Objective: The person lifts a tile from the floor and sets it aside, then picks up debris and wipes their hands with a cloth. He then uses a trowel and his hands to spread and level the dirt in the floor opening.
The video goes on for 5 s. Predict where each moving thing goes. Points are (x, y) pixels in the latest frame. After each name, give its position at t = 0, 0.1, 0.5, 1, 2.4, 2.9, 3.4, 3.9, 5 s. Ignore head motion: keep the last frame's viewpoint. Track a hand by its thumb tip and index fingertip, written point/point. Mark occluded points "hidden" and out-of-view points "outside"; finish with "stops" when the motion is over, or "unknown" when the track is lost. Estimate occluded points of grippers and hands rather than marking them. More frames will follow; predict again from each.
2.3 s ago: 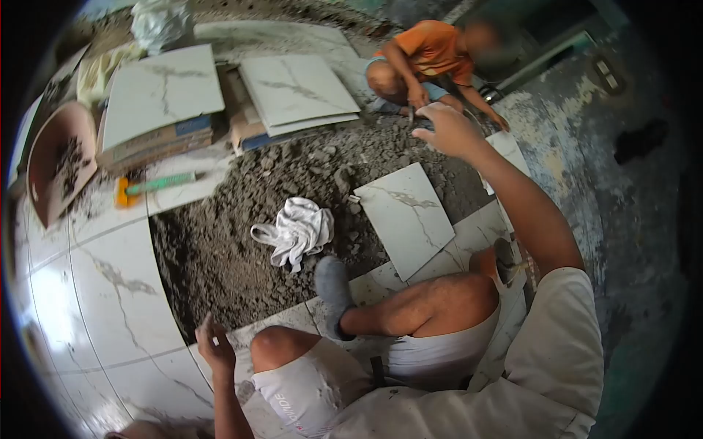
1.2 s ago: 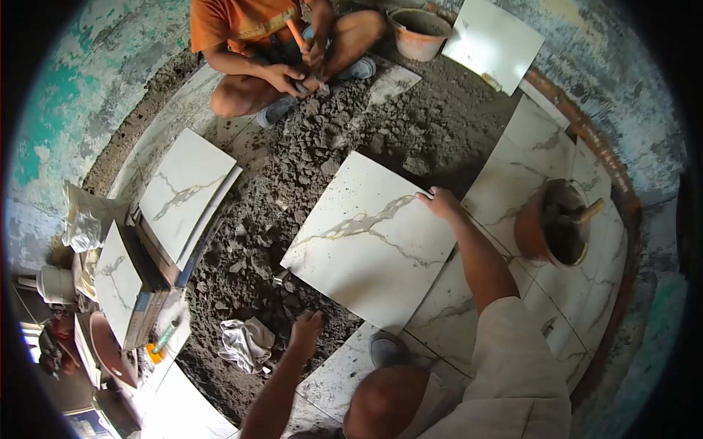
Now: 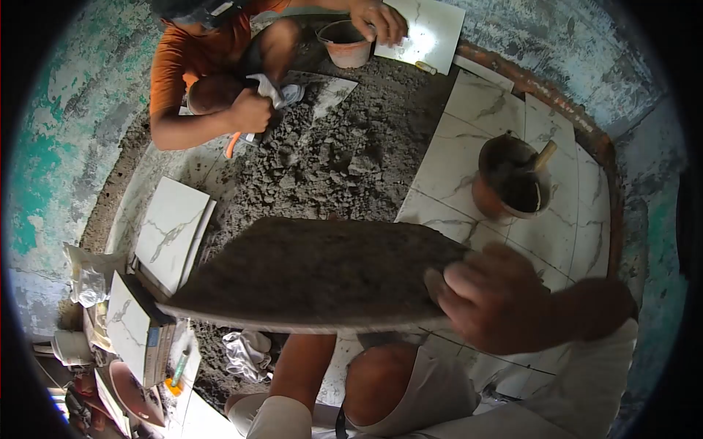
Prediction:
white marble-patterned tile with dark underside: (324, 274) (375, 283) (431, 269) (449, 269) (469, 263) (458, 270) (454, 271) (474, 267) (435, 258)
left hand: (299, 247)/(344, 230) (316, 258)/(361, 243) (357, 253)/(394, 245) (394, 242)/(423, 242) (416, 306)/(412, 301) (424, 306)/(417, 300) (415, 305)/(415, 304) (409, 307)/(411, 307) (246, 341)/(242, 343)
right hand: (445, 303)/(449, 289) (465, 313)/(463, 300) (500, 306)/(491, 287) (497, 332)/(492, 306) (475, 331)/(475, 317) (473, 326)/(474, 312) (467, 322)/(469, 311) (478, 330)/(471, 314) (281, 296)/(275, 284)

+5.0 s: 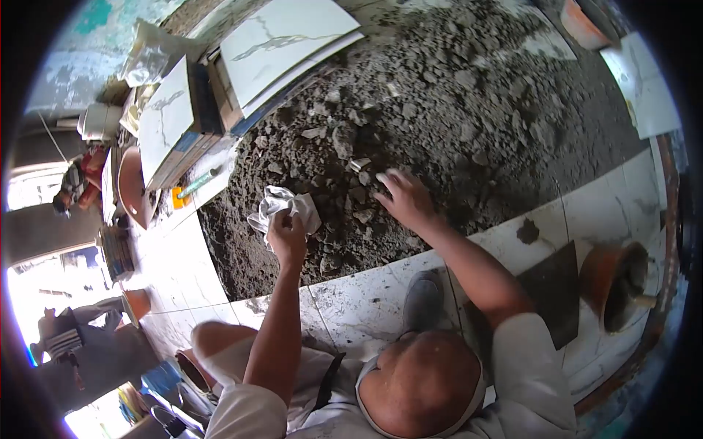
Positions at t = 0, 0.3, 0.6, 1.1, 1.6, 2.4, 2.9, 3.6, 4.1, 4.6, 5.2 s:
white cloth: (286, 211) (286, 211) (286, 211) (288, 212) (297, 233) (302, 267) (250, 332) (306, 395) hidden hidden hidden
small grey chunk of debris: (365, 178) (360, 149) (375, 131) (405, 178) hidden hidden hidden hidden hidden hidden hidden
left hand: (296, 212)/(289, 210) (268, 239)/(263, 236) (263, 241)/(258, 238) (304, 237)/(278, 214) (282, 260)/(272, 223) (293, 306)/(287, 241) (247, 344)/(251, 332) (311, 405)/(301, 390) (248, 349)/(239, 339) (237, 324)/(230, 304) (257, 250)/(263, 222)
right hand: (379, 194)/(382, 177) (360, 146)/(365, 145) (391, 127)/(377, 125) (415, 169)/(410, 175) (473, 61)/(481, 60) (334, 262)/(337, 244) (283, 285)/(281, 257) (265, 292)/(261, 275) (265, 266)/(261, 244) (434, 268)/(442, 240) (534, 334)/(536, 334)

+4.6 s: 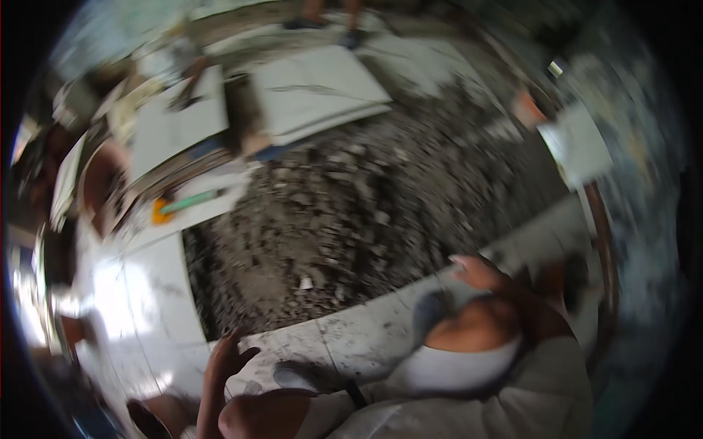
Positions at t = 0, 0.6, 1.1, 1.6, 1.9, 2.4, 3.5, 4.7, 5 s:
metal trowel with wooden handle: (580, 288) (580, 288) (580, 288) (581, 294) (581, 322) (586, 343) (416, 221) (369, 208) (316, 259)
left hand: (259, 353)/(244, 332) (297, 266)/(305, 240) (319, 261)/(312, 240) (329, 251)/(320, 232) (334, 248)/(333, 232) (318, 244)/(314, 225) (259, 336)/(249, 325) (305, 358)/(289, 349) (306, 359)/(290, 348)
right hand: (451, 276)/(451, 258) (520, 320)/(521, 322) (591, 284)/(589, 286) (588, 291)/(589, 288) (584, 338)/(586, 333) (575, 363)/(578, 362) (435, 237)/(438, 238) (377, 217)/(387, 226) (328, 266)/(341, 272)

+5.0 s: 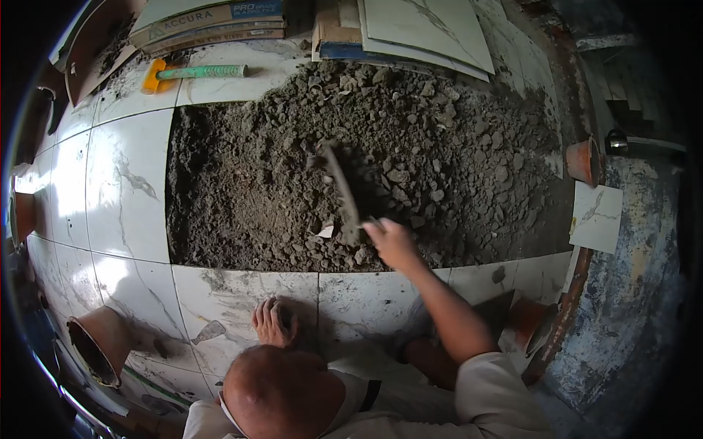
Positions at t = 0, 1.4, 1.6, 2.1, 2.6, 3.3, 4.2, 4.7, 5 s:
metal trowel with wooden handle: (350, 206) (306, 127) (366, 137) (249, 116) (400, 132) (314, 167) (336, 177) (380, 181) (446, 195)
left hand: (293, 318)/(278, 302) (292, 317)/(279, 301) (273, 311)/(260, 299) (201, 269)/(175, 268) (213, 202)/(187, 185) (211, 268)/(185, 261) (249, 231)/(228, 214) (251, 197)/(240, 178) (232, 209)/(219, 189)
right hand: (367, 225)/(375, 234) (313, 144)/(322, 159) (373, 157)/(380, 172) (247, 131)/(261, 137) (408, 150)/(409, 165) (319, 197)/(328, 198) (344, 199)/(345, 202) (389, 201)/(395, 207) (453, 212)/(454, 219)

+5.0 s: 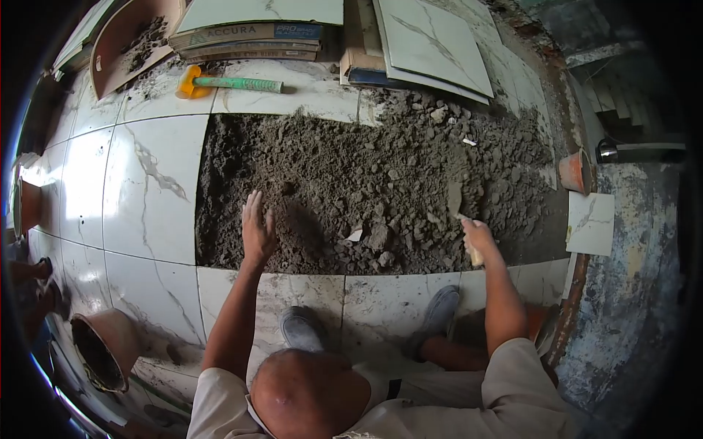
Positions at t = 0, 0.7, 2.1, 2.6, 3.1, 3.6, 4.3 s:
metal trowel with wooden handle: (456, 204) (427, 206) (454, 246) (295, 155) (455, 201) (347, 167) (332, 221)
left hand: (270, 211)/(258, 191) (273, 235)/(265, 218) (267, 202)/(259, 189) (270, 125)/(274, 117) (296, 140)/(290, 129) (311, 163)/(305, 149) (286, 193)/(283, 177)
right hand: (463, 219)/(463, 226) (434, 225)/(431, 231) (465, 265)/(470, 264) (306, 166)/(307, 182) (459, 217)/(455, 225) (356, 184)/(355, 196) (347, 235)/(356, 245)

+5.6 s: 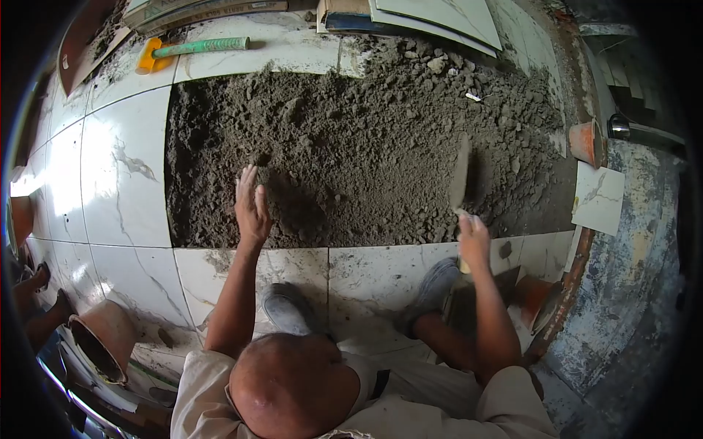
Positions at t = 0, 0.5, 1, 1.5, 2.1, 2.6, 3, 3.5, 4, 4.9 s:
metal trowel with wooden handle: (459, 192) (371, 171) (356, 186) (364, 185) (364, 176) (338, 184) (326, 176) (340, 154) (323, 160) (362, 126)
left hand: (260, 185)/(255, 166) (261, 193)/(257, 174) (266, 190)/(259, 172) (265, 190)/(258, 170) (320, 219)/(328, 201) (256, 188)/(247, 168) (261, 187)/(251, 164) (252, 195)/(243, 173) (258, 175)/(242, 154) unknown
right hand: (461, 217)/(462, 221) (374, 206)/(384, 203) (367, 202)/(379, 205) (383, 201)/(396, 202) (379, 211)/(388, 210) (323, 239)/(337, 218) (321, 232)/(333, 211) (315, 216)/(331, 198) (319, 221)/(334, 195) (335, 181)/(354, 162)

